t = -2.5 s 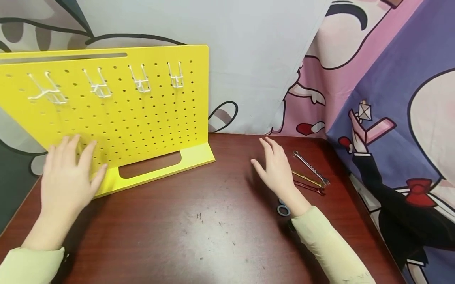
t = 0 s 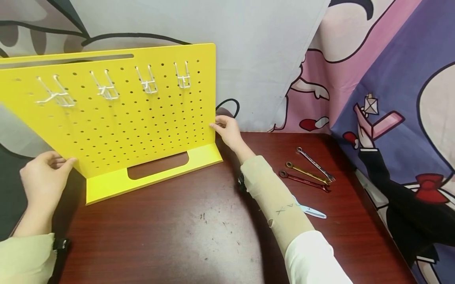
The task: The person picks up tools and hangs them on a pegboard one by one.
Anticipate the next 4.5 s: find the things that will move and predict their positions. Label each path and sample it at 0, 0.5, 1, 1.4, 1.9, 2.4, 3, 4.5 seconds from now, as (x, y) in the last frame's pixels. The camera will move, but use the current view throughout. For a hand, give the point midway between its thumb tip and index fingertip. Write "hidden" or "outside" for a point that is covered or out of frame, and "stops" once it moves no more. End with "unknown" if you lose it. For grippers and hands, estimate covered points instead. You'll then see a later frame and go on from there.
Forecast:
yellow pegboard: (132, 115) (158, 112) (188, 110) (204, 109) (214, 109) stops
left hand: (64, 159) (93, 149) (126, 138) (141, 134) (150, 133) (151, 134) (150, 133) (150, 42)
right hand: (210, 123) (229, 123) (252, 126) (265, 128) (273, 131) stops

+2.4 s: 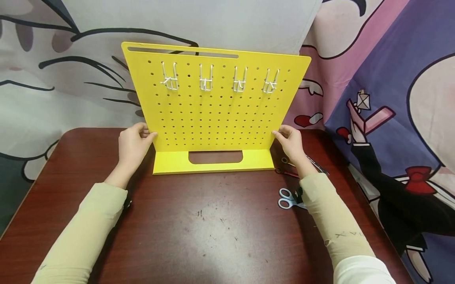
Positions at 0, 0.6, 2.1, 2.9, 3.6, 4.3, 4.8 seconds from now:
left hand: (151, 131) (150, 131) (151, 38) (160, 45) stops
right hand: (274, 131) (274, 130) (274, 130) (274, 130) (290, 136) (304, 150) (303, 153)

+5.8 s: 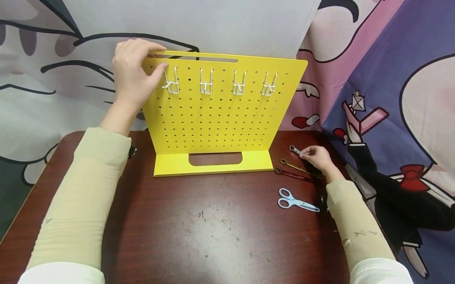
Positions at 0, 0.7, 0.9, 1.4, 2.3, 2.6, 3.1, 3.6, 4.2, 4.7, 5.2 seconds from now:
silver wrench: (307, 159) (304, 149) (301, 144) (290, 138) (277, 120) (276, 119) (269, 116) (267, 113) (265, 111) (261, 108) (261, 108)
right hand: (302, 156) (300, 143) (298, 138) (287, 129) (278, 111) (277, 109) (270, 107) (267, 103) (266, 105) (272, 111) (283, 129)

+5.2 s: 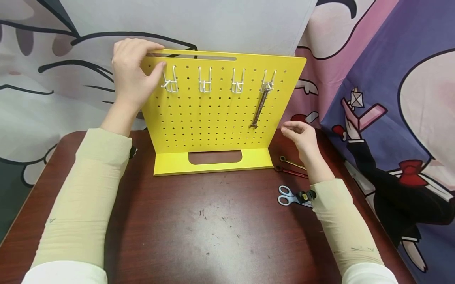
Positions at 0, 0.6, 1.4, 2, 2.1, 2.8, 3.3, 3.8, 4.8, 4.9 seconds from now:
gold wrench: (299, 166) (299, 166) (299, 166) (298, 166) (298, 166) (299, 165) (299, 165) (298, 162) (276, 147) (273, 145)
right hand: (282, 127) (290, 152) (296, 164) (295, 164) (295, 164) (296, 164) (296, 165) (293, 161) (270, 142) (267, 140)

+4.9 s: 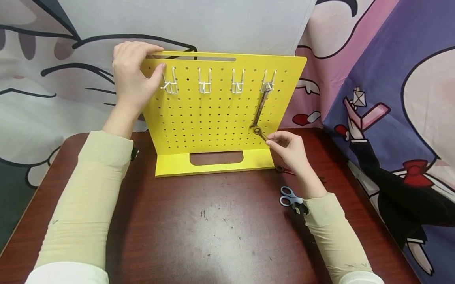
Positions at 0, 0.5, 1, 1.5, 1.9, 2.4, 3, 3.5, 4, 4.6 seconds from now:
gold wrench: (274, 146) (256, 134) (248, 119) (243, 115) (241, 112) (236, 110) (233, 105) stops
right hand: (268, 140) (253, 128) (246, 112) (242, 106) (240, 103) (236, 101) (240, 108) (261, 125) (280, 146) (289, 164)

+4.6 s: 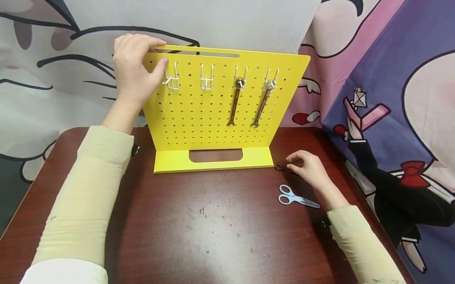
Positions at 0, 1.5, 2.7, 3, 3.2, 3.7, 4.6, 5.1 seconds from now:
dark red wrench: (296, 172) (298, 173) (297, 170) (290, 168) (282, 167) (260, 159) (230, 137) (220, 120)
right hand: (288, 163) (291, 173) (286, 169) (279, 165) (274, 162) (255, 154) (223, 130) (213, 112)

